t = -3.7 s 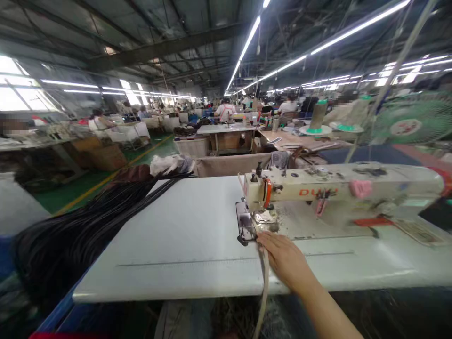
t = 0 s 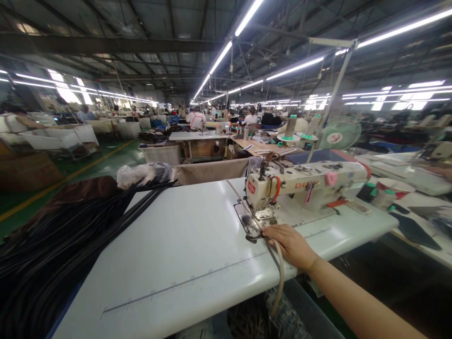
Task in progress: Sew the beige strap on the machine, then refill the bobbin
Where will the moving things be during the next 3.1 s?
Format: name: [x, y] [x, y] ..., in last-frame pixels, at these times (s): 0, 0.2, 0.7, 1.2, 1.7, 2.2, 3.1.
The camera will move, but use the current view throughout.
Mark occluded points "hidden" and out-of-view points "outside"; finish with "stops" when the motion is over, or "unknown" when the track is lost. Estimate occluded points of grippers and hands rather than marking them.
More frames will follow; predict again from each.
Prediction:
beige strap: [280, 261] [280, 260] [280, 263] [279, 260] [277, 267] [286, 265] [292, 267]

